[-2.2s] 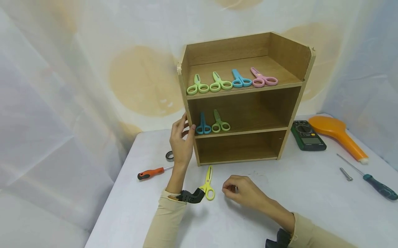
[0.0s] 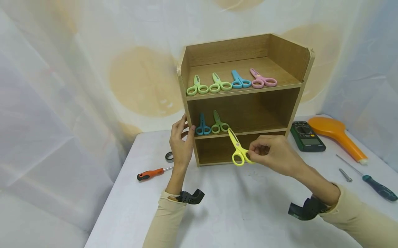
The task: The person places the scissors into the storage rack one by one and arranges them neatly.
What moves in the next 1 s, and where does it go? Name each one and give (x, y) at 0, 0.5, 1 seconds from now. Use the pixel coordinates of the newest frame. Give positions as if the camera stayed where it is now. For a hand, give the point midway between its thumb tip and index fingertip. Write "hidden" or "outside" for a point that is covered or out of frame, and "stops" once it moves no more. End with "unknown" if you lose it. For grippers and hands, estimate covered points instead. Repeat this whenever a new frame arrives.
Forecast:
yellow scissors: (239, 149) (237, 120) (236, 121)
right hand: (251, 155) (248, 124) (246, 122)

